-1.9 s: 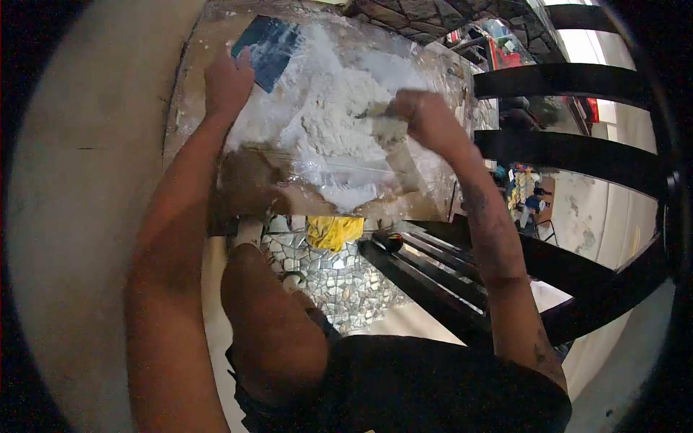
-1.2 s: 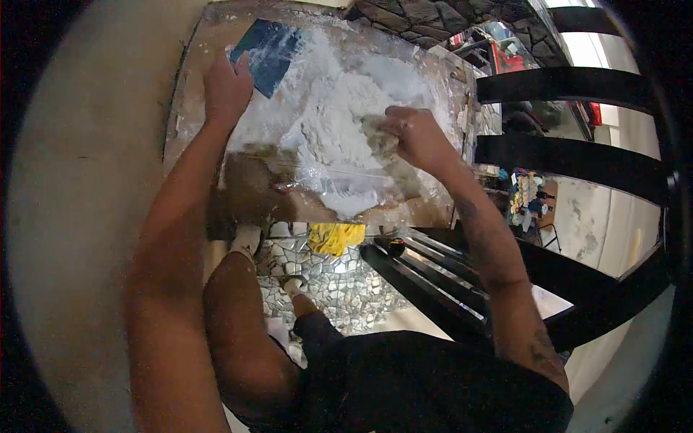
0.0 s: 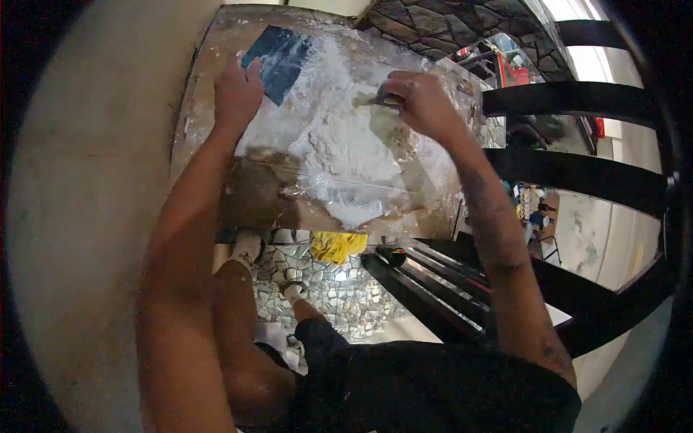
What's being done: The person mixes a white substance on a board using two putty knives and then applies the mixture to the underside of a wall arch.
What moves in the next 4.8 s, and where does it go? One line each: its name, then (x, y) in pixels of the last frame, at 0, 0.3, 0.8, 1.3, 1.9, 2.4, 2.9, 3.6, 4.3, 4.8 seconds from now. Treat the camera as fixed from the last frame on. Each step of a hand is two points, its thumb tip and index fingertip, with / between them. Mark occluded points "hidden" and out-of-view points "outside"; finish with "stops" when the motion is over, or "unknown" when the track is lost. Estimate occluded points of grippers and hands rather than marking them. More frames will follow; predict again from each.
blue steel putty knife: (276, 62) (276, 62) (277, 62) (276, 62) (276, 62) (270, 60) (335, 48) (435, 167) (438, 146) (429, 110)
dark steel putty knife: (376, 101) (376, 97) (375, 94) (372, 89) (370, 97) (380, 145) (413, 140) (443, 171) (454, 168) (461, 181)
left hand: (257, 62)/(243, 61) (257, 61)/(243, 58) (257, 61)/(243, 57) (257, 61)/(241, 56) (255, 62)/(242, 58) (253, 63)/(241, 59) (320, 114)/(309, 87) (432, 181)/(405, 165) (425, 154)/(415, 145) (417, 126)/(414, 107)
right hand: (397, 116)/(383, 109) (389, 113)/(381, 101) (394, 111)/(383, 99) (393, 104)/(381, 93) (384, 104)/(377, 95) (401, 157)/(388, 146) (434, 151)/(437, 143) (448, 173)/(450, 176) (449, 178)/(457, 168) (474, 199)/(481, 190)

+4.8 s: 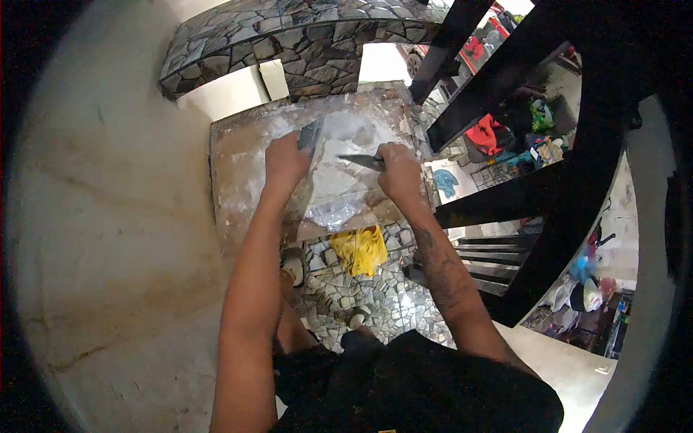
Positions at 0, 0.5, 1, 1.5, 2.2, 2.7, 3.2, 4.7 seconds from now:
blue steel putty knife: (309, 137) (337, 141) (335, 145) (328, 153) (338, 156) (297, 138) (331, 149) (324, 159)
dark steel putty knife: (363, 161) (346, 162) (335, 156) (387, 146) (337, 136) (362, 149) (348, 147) (342, 147)
left hand: (304, 149)/(303, 141) (317, 152)/(316, 147) (317, 150)/(314, 146) (311, 155)/(314, 149) (324, 166)/(323, 165) (295, 143)/(290, 138) (322, 155)/(325, 149) (315, 159)/(305, 153)
right hand: (383, 167)/(381, 159) (359, 167)/(356, 164) (347, 160)/(342, 159) (408, 147)/(405, 139) (353, 134)/(350, 127) (370, 155)/(382, 146) (351, 153)/(361, 150) (349, 157)/(343, 142)

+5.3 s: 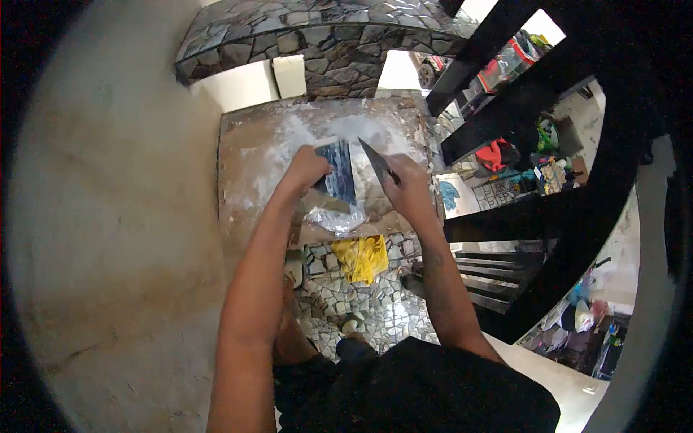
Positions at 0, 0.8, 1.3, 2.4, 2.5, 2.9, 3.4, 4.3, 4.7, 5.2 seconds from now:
blue steel putty knife: (337, 171) (362, 172) (351, 167) (262, 155) stops
dark steel putty knife: (376, 161) (378, 181) (393, 195) (370, 201) (364, 204) (364, 192) (354, 181) (339, 184) (341, 171) (338, 178)
left hand: (328, 165)/(317, 158) (345, 172)/(344, 166) (345, 191)/(345, 187) (247, 151)/(239, 155) stops
right hand: (385, 177)/(380, 158) (383, 196)/(380, 194) (401, 198)/(395, 182) (385, 211)/(373, 200) (381, 209)/(369, 199) (376, 199)/(368, 192) (366, 188)/(356, 184) (354, 184)/(341, 180) (357, 177)/(348, 173) (356, 173)/(345, 168)

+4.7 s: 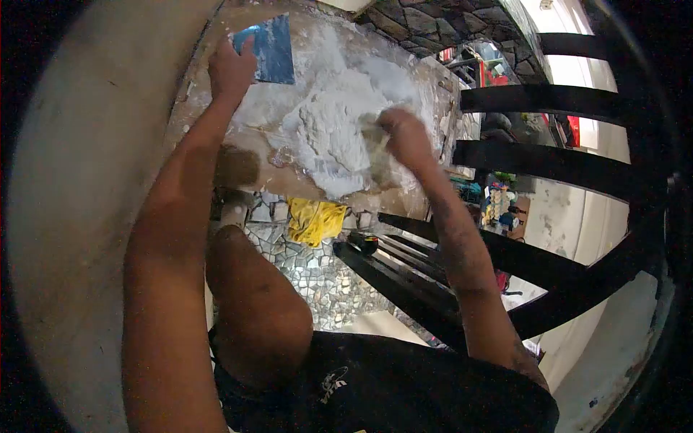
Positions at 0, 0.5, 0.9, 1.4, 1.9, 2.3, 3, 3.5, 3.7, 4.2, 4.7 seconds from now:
blue steel putty knife: (270, 51) (269, 51) (268, 50) (327, 80) (413, 168) (405, 154) (385, 122) (378, 92) (287, 56) (276, 51) (274, 48)
dark steel putty knife: (372, 122) (366, 129) (389, 130) (413, 162) (417, 168) (464, 175) (436, 158) (440, 166) (364, 185) (309, 140) (323, 97)
left hand: (252, 38)/(235, 40) (252, 37)/(235, 38) (250, 38)/(235, 39) (317, 74)/(292, 62) (412, 161)/(400, 141) (394, 182)/(406, 176) (372, 132)/(364, 125) (376, 76)/(364, 60) (275, 33)/(265, 30) (257, 30)/(247, 36) (251, 32)/(244, 32)
right hand: (390, 139)/(381, 129) (392, 134)/(381, 122) (398, 133)/(397, 128) (427, 143)/(421, 151) (417, 179)/(428, 160) (468, 198)/(476, 184) (448, 169)/(453, 164) (444, 195)/(449, 186) (359, 218)/(363, 204) (273, 142)/(277, 135) (301, 107)/(315, 93)

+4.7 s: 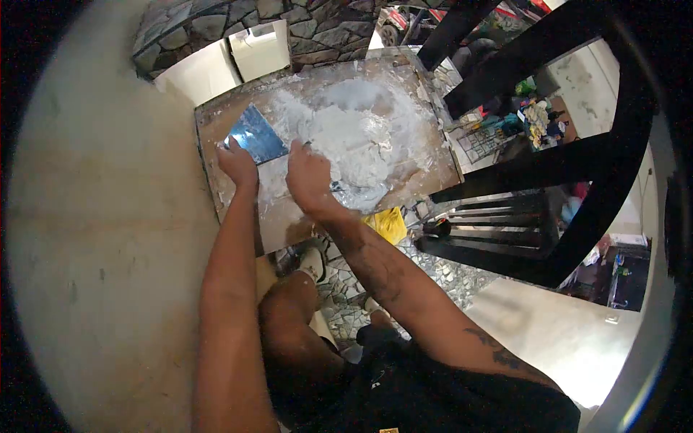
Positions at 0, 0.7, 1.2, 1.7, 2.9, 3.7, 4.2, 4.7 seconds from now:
blue steel putty knife: (254, 136) (256, 137) (258, 136) (258, 135) (258, 135) (258, 135) (263, 131) (395, 141)
dark steel putty knife: (307, 149) (366, 139) (334, 209) (360, 197) (362, 125) (381, 168) (410, 165) (407, 140)
left hand: (230, 138)/(226, 140) (234, 135)/(228, 139) (235, 134)/(228, 139) (235, 135)/(226, 142) (234, 136)/(225, 140) (237, 133)/(224, 138) (244, 127)/(233, 133) (383, 151)/(363, 120)
right hand: (298, 166)/(300, 150) (365, 129)/(371, 105) (345, 228)/(339, 216) (361, 216)/(356, 206) (373, 115)/(362, 100) (386, 170)/(381, 175) (408, 163)/(414, 171) (413, 150)/(413, 135)

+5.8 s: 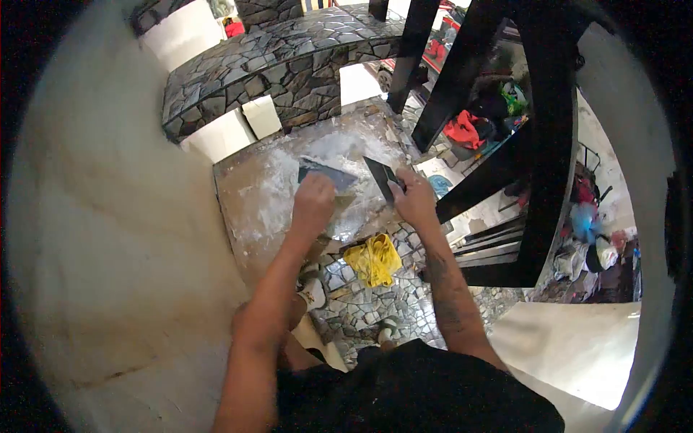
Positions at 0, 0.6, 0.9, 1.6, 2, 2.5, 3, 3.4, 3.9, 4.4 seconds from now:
blue steel putty knife: (325, 175) (338, 180) (331, 182) (316, 176) (304, 179) (310, 177) (316, 175) (315, 176) (330, 182) (305, 172)
dark steel putty knife: (382, 178) (355, 178) (352, 172) (362, 168) (357, 175) (340, 183) (358, 185) (354, 162) (354, 174) (349, 183)
left hand: (329, 193)/(329, 189) (348, 216)/(346, 210) (341, 214)/(339, 210) (320, 193)/(321, 189) (304, 183)/(303, 179) (311, 187)/(310, 183) (332, 203)/(330, 203) (324, 190)/(319, 185) (322, 182)/(304, 167) (298, 173)/(278, 164)
right hand: (390, 187)/(398, 181) (365, 187)/(362, 177) (369, 184)/(367, 176) (374, 176)/(375, 167) (369, 190)/(364, 184) (355, 209)/(347, 200) (375, 189)/(368, 180) (366, 165)/(371, 160) (356, 183)/(367, 181) (354, 195)/(360, 183)

